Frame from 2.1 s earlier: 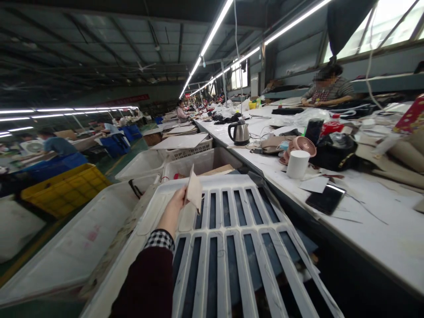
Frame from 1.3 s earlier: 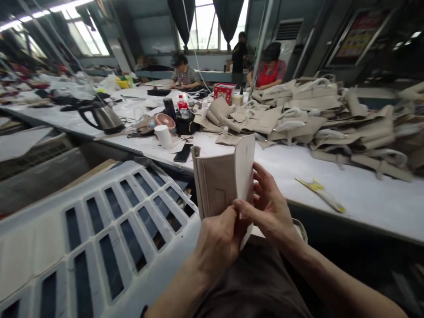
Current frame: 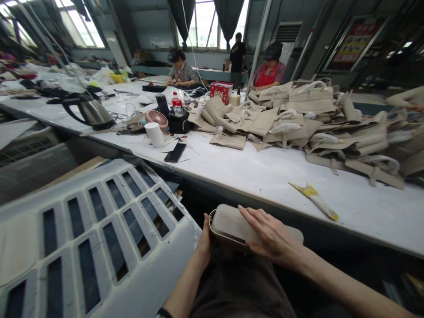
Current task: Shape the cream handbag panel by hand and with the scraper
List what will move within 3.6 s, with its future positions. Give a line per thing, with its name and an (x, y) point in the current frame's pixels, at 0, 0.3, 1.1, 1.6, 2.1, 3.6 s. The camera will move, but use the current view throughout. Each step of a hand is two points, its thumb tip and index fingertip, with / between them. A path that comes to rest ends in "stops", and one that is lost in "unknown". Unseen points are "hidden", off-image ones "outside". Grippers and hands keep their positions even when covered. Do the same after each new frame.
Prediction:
open-bottomed beige handbag body: (240, 245) (235, 247) (234, 244) (230, 243) (230, 244) (230, 239)
cream oblong base panel: (250, 228) (246, 235) (256, 231) (259, 230) (263, 231) (262, 230)
left hand: (206, 214)/(222, 215) (208, 214)/(231, 220) (208, 213)/(224, 217) (208, 213)/(224, 217) (208, 215)/(222, 220) (215, 214)/(221, 216)
right hand: (254, 237)/(243, 208) (253, 249)/(237, 224) (232, 230)/(227, 220) (228, 230)/(221, 217) stops

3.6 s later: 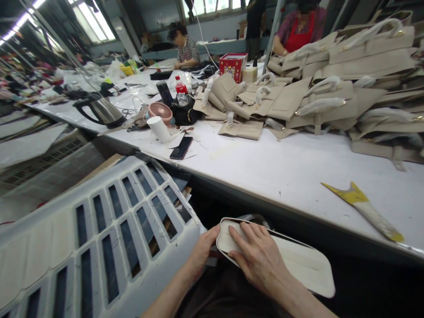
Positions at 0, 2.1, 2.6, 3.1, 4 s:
open-bottomed beige handbag body: (237, 262) (267, 272) (275, 239) (267, 237) (277, 271)
cream oblong base panel: (280, 256) (265, 250) (265, 247) (258, 245) (275, 256)
left hand: (220, 227)/(228, 226) (238, 232)/(256, 226) (319, 291)/(335, 286) (329, 293)/(341, 297) (323, 252)/(331, 266)

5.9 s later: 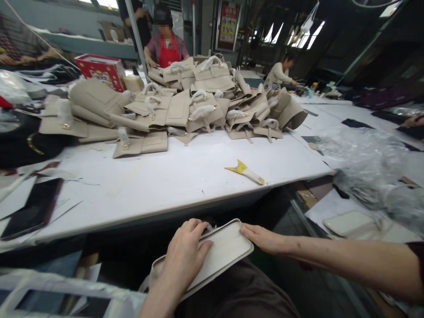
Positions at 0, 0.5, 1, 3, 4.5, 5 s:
open-bottomed beige handbag body: (211, 276) (223, 264) (226, 266) (216, 274) (200, 245) (204, 241)
cream oblong base panel: (211, 254) (199, 260) (199, 262) (212, 260) (199, 264) (202, 260)
left hand: (205, 240)/(209, 228) (226, 234)/(232, 221) (227, 244)/(231, 227) (173, 239)/(174, 250) (238, 257)/(235, 263) (236, 252)/(232, 263)
right hand: (239, 229)/(232, 232) (213, 213)/(214, 231) (206, 215)/(213, 231) (168, 265)/(158, 258) (227, 234)/(219, 243) unknown

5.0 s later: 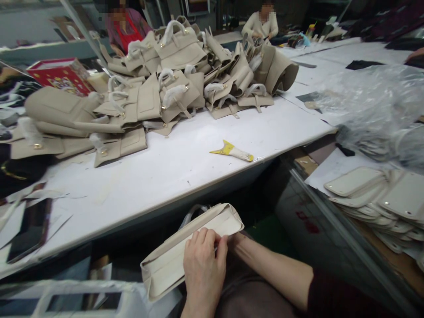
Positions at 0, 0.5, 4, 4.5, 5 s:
open-bottomed beige handbag body: (188, 232) (188, 236) (197, 269) (207, 254) (223, 233)
cream oblong base panel: (187, 251) (187, 253) (192, 253) (203, 240) (211, 227)
left hand: (222, 236)/(220, 247) (221, 236)/(220, 246) (208, 193)/(218, 194) (247, 193)/(248, 223) (244, 219)/(245, 222)

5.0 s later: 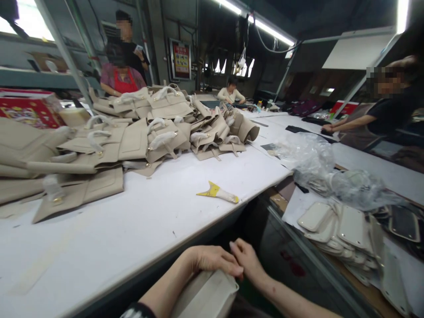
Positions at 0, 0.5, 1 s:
open-bottomed beige handbag body: (222, 305) outside outside
cream oblong base panel: (207, 298) outside outside
yellow scraper with wrapped handle: (219, 193) (220, 198) (263, 308)
left hand: (244, 277)/(242, 280) (233, 294)/(243, 282) (237, 295)/(242, 279)

